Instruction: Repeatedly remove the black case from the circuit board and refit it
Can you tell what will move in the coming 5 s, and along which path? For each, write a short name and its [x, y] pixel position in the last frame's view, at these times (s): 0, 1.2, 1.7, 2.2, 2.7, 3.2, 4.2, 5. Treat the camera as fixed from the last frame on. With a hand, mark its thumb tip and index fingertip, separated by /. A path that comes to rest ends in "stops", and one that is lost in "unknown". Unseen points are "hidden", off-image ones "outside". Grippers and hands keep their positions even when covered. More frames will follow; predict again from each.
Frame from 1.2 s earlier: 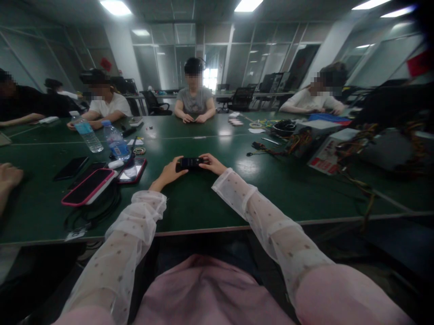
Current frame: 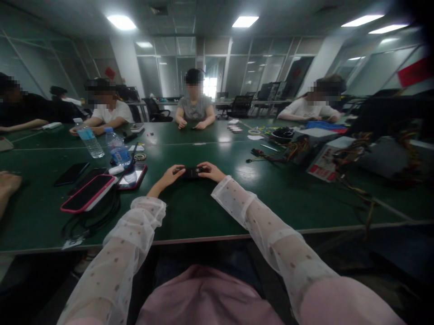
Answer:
black plastic case: [191, 172] [193, 171] [194, 166] [218, 156] [220, 157] [216, 161] [197, 162] [193, 169]
left hand: [185, 170]/[184, 167] [182, 165]/[182, 174] [187, 179]/[182, 169] stops
right hand: [199, 175]/[198, 167] [197, 177]/[196, 165] [199, 171]/[201, 162] [218, 160]/[226, 156] [219, 162]/[227, 157] [217, 165]/[223, 158] [200, 168]/[203, 157] [198, 176]/[199, 166]

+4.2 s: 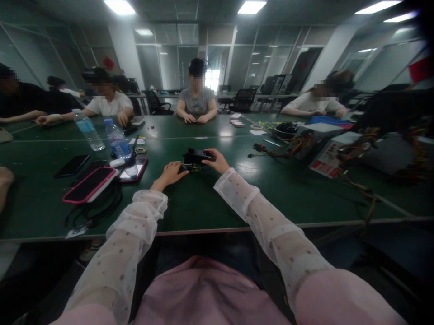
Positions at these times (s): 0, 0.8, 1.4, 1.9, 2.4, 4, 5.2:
black plastic case: [199, 156] [195, 164] [195, 164] [194, 164] [194, 165] [195, 163] [213, 152]
left hand: [188, 172]/[185, 165] [188, 172]/[183, 155] [188, 168]/[184, 159] [189, 166]/[188, 160] [190, 169]/[189, 161] [190, 170]/[185, 163] [190, 171]/[186, 163]
right hand: [202, 162]/[205, 151] [200, 170]/[201, 160] [200, 173]/[201, 160] [198, 166]/[199, 162] [199, 168]/[200, 162] [199, 171]/[199, 159] [213, 159]/[219, 152]

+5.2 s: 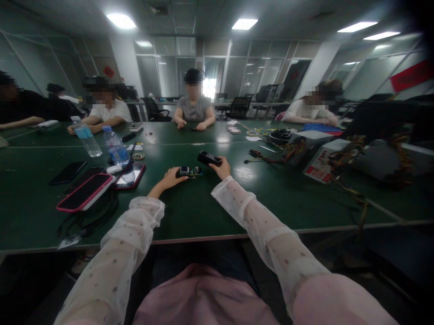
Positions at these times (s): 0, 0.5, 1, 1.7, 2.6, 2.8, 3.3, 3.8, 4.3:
black plastic case: [210, 159] [208, 161] [207, 164] [193, 168] [192, 174] [191, 173] [191, 174] [192, 173] [191, 171]
right hand: [209, 165]/[215, 158] [209, 167]/[215, 160] [208, 170]/[214, 160] [197, 174]/[199, 163] [197, 182]/[198, 168] [195, 178]/[196, 169] [195, 178]/[195, 170] [195, 176]/[196, 169] [195, 173]/[197, 169]

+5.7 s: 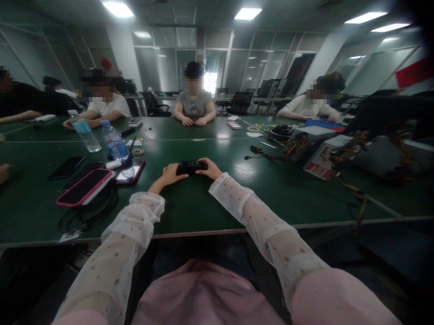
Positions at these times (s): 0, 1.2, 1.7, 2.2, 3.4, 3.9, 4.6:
black plastic case: [192, 166] [212, 158] [211, 158] [211, 158] [195, 163] [193, 167] [192, 168]
right hand: [196, 173]/[198, 162] [212, 163]/[220, 155] [219, 152]/[230, 145] [211, 156]/[220, 149] [198, 171]/[200, 159] [198, 176]/[199, 163] [195, 171]/[195, 165]

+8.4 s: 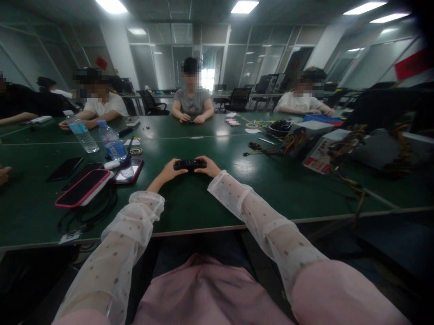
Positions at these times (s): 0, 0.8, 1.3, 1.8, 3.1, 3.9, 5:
black plastic case: [190, 164] [202, 150] [216, 153] [214, 155] [193, 158] [191, 163] [191, 164]
right hand: [195, 171]/[195, 160] [202, 157]/[208, 150] [216, 156]/[224, 150] [213, 160]/[221, 152] [196, 165]/[198, 153] [195, 172]/[195, 160] [195, 172]/[195, 160]

